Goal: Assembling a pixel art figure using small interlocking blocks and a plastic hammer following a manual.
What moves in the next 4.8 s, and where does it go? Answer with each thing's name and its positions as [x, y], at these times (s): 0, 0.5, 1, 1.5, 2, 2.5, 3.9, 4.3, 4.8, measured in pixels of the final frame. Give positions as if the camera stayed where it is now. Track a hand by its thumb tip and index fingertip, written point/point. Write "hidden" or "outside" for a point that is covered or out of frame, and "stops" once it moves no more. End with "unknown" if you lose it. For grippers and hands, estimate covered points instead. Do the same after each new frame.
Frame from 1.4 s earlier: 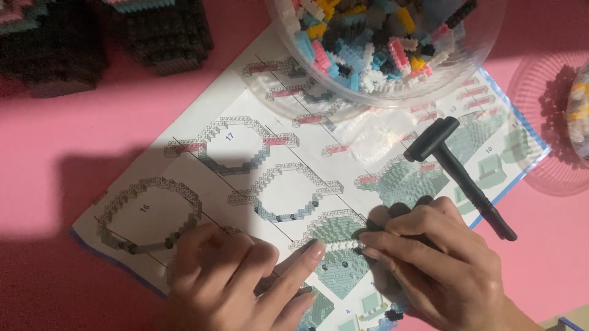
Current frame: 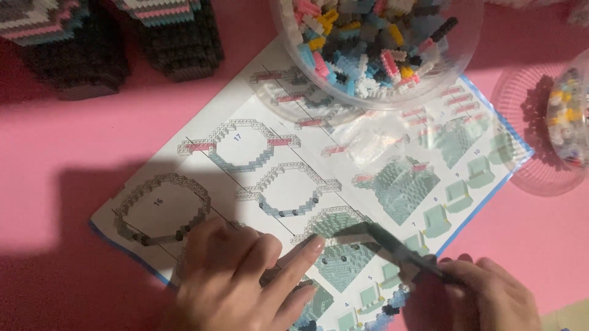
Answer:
black plastic hammer: [407, 255] [395, 257] [380, 254] [461, 215] [428, 276] [468, 197] [483, 199] stops
strip of white interlocking blocks: [348, 240] [341, 240] [344, 241] [346, 242] [347, 240] [347, 241] [347, 256] stops
left hand: [318, 279]/[316, 240] [318, 274]/[317, 237] [318, 279]/[320, 243] [314, 286]/[312, 234] [318, 282]/[308, 235] [306, 269]/[314, 238] [317, 302]/[312, 253] [312, 299]/[315, 252] [287, 293]/[317, 256]
right hand: [440, 281]/[437, 265] [411, 259]/[424, 259] [395, 247]/[411, 259] [502, 250]/[488, 232] [473, 287]/[440, 276] [499, 231]/[500, 220] outside [584, 92]/outside [427, 69]/[478, 74]

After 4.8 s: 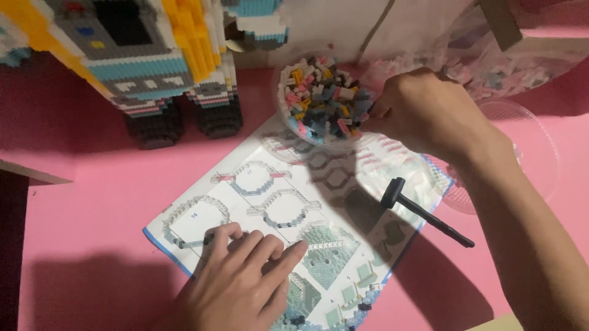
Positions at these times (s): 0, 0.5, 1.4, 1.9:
left hand: [286, 276]/[306, 246] [286, 278]/[303, 247] [311, 316]/[307, 251] [297, 265]/[313, 254]
right hand: [366, 127]/[396, 129] [361, 121]/[367, 123] [371, 268]/[367, 255] [363, 255]/[366, 257]

